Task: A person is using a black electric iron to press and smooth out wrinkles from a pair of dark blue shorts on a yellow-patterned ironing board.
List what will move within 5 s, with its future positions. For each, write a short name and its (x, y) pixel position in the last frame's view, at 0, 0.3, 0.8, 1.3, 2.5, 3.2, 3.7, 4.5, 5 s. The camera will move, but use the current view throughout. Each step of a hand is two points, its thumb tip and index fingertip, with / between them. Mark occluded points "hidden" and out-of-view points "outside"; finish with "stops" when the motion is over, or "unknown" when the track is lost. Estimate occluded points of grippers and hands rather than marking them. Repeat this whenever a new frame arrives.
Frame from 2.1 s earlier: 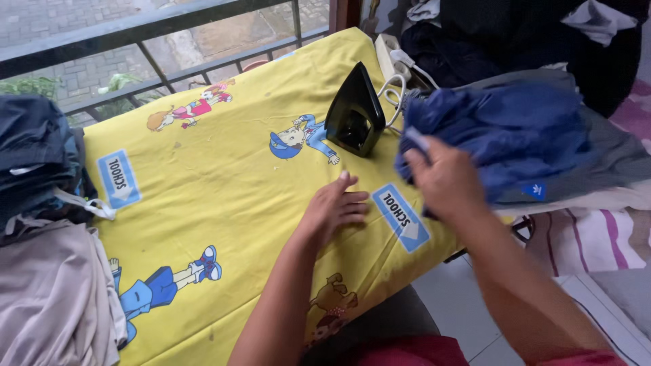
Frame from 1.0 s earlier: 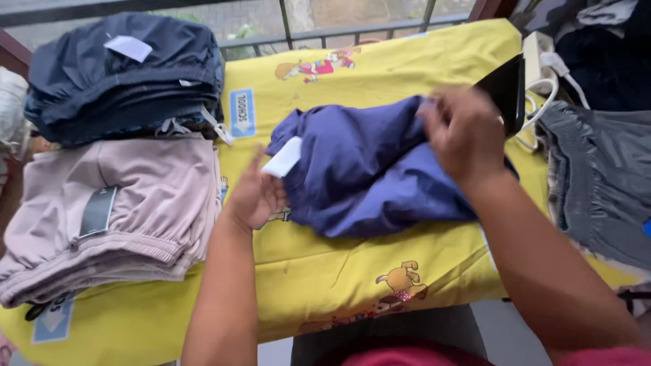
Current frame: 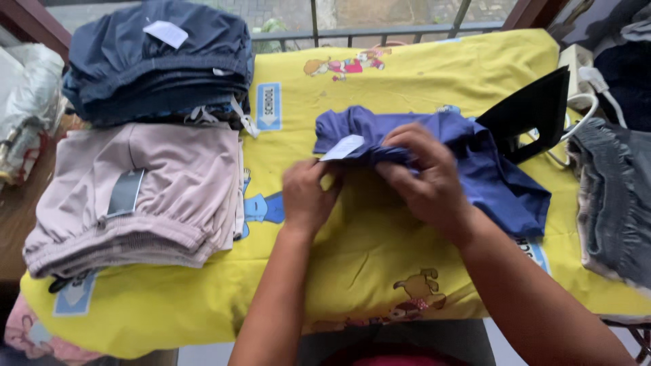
dark blue shorts with white label: (448, 163) (408, 161) (381, 140) (364, 142) (357, 186) (367, 190) (359, 194) (373, 133) (364, 176)
left hand: (343, 177)/(336, 171) (338, 172)/(329, 149) (276, 111)/(279, 96) (273, 168)/(287, 167) (354, 266)/(358, 252) (345, 276)/(343, 251) (290, 171)/(278, 174) (313, 179)/(273, 143) (282, 183)/(257, 165)
right hand: (376, 163)/(381, 152) (403, 119)/(391, 119) (406, 78)/(405, 82) (419, 149)/(419, 138) (436, 130)/(429, 126) (486, 178)/(485, 177) (391, 136)/(396, 129) (447, 144)/(442, 138) (430, 145)/(434, 156)

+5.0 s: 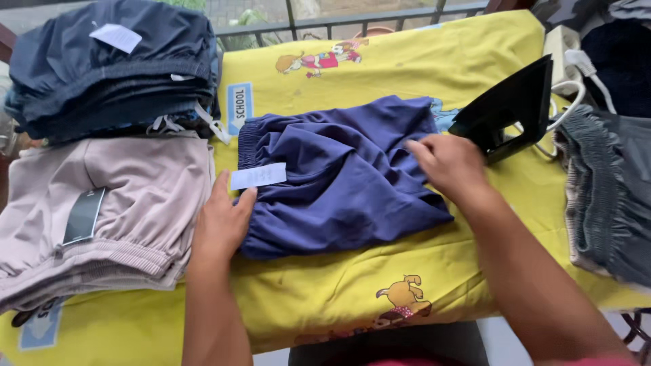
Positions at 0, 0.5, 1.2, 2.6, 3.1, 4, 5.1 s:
dark blue shorts with white label: (341, 178) (345, 153) (373, 160) (374, 160) (393, 156) (359, 133) (361, 130)
black electric iron: (509, 112) (509, 112) (509, 112) (508, 97) (550, 59) (539, 58) (539, 58)
left hand: (254, 190)/(227, 172) (339, 203)/(332, 173) (408, 105)/(387, 95) (292, 146)/(268, 146) (306, 135)/(300, 135) (289, 149)/(256, 142) (368, 163)/(371, 138)
right hand: (407, 142)/(413, 152) (394, 72)/(397, 60) (438, 139)/(433, 134) (494, 133)/(519, 133) (540, 90)/(593, 79) (431, 106)/(445, 111) (417, 119)/(421, 127)

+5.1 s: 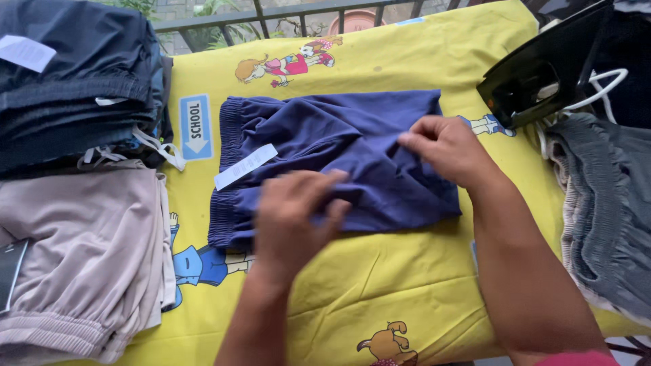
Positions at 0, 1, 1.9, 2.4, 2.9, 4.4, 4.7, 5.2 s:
dark blue shorts with white label: (336, 158) (340, 163) (341, 162) (348, 159) (347, 162) (340, 152) (365, 155) (374, 163)
left hand: (344, 203)/(346, 176) (358, 222)/(364, 210) (355, 223)/(367, 207) (397, 225)/(391, 201) (270, 116)/(257, 93) (422, 208)/(421, 202) (456, 204)/(464, 198) (287, 99)/(252, 81)
right hand: (400, 140)/(405, 147) (440, 106)/(439, 105) (435, 110)/(428, 105) (414, 118)/(428, 100) (415, 112)/(425, 110) (406, 113)/(426, 107) (441, 99)/(451, 82) (450, 96)/(456, 86)

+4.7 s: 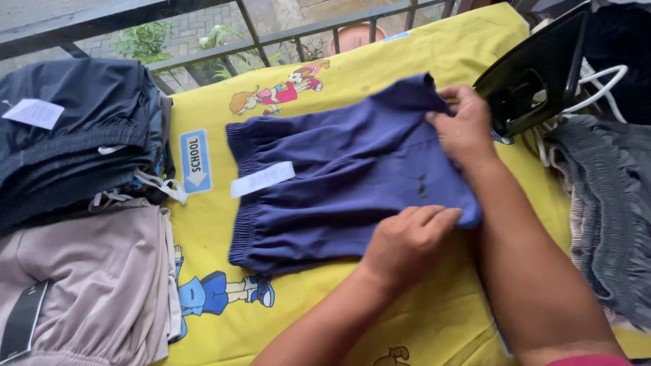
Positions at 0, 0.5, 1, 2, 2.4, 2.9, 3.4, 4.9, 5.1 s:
dark blue shorts with white label: (351, 178) (364, 184) (362, 177) (346, 217) (350, 207) (342, 205) stops
black electric iron: (534, 76) (534, 76) (534, 76) (534, 76) (534, 76) (534, 76) (524, 72) (457, 194) (460, 225)
left hand: (446, 222)/(454, 216) (275, 128)/(242, 114) (273, 159)/(246, 173) (271, 161)/(261, 137) (263, 137)/(253, 139) (368, 216)/(336, 154) (450, 275)/(448, 225) (416, 279)/(385, 210) (415, 279)/(383, 210)
right hand: (430, 112)/(438, 94) (439, 108)/(444, 97) (433, 127)/(463, 106) (409, 153)/(409, 130) (373, 164)/(401, 125) (377, 162)/(405, 125) (502, 104)/(541, 87) (433, 152)/(470, 170) (446, 183)/(478, 183)

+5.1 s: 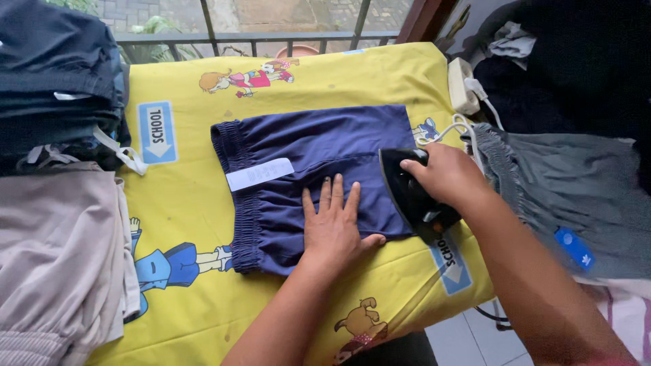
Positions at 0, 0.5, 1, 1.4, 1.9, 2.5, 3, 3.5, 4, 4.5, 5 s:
black electric iron: (417, 195) (399, 197) (387, 203) (363, 208) (308, 233) (266, 248) (371, 229) (420, 216) (400, 179) (369, 145) (297, 146)
left hand: (383, 242)/(355, 186) (348, 239)/(316, 186) (272, 250)/(273, 241) (251, 261)/(265, 259) (259, 265)/(245, 229) (215, 253)/(171, 210) (337, 238)/(315, 190) (364, 217)/(350, 174) (375, 224)/(345, 178) (372, 226)/(375, 194) (382, 231)/(376, 198)
right hand: (406, 162)/(427, 165) (386, 188)/(393, 174) (376, 196)/(376, 183) (350, 203)/(353, 191) (298, 234)/(302, 216) (253, 245)/(267, 223) (350, 223)/(370, 208) (408, 194)/(427, 183) (381, 166)/(400, 153) (351, 136)/(361, 119) (286, 147)/(289, 124)

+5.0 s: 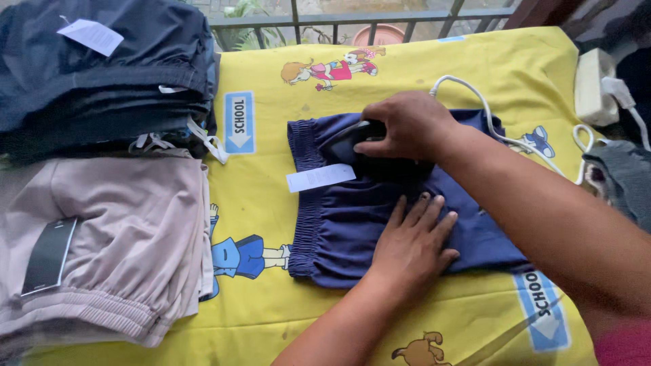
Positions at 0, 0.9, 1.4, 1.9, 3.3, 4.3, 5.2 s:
dark blue shorts with white label: (392, 193) (392, 193) (392, 193) (392, 193) (406, 198) (398, 208) (409, 191)
black electric iron: (374, 150) (353, 141) (457, 135) (504, 165) (526, 239) (458, 248) (387, 269)
left hand: (458, 255)/(455, 216) (455, 255)/(431, 188) (457, 260)/(413, 189) (457, 254)/(453, 204) (406, 270)/(405, 271) (375, 292)/(355, 285) (298, 267)/(255, 218)
right hand: (362, 149)/(368, 123) (332, 137)/(346, 117) (432, 116)/(454, 109) (480, 132)/(512, 147) (515, 234)/(521, 208) (441, 248)/(454, 225) (383, 280)/(392, 253)

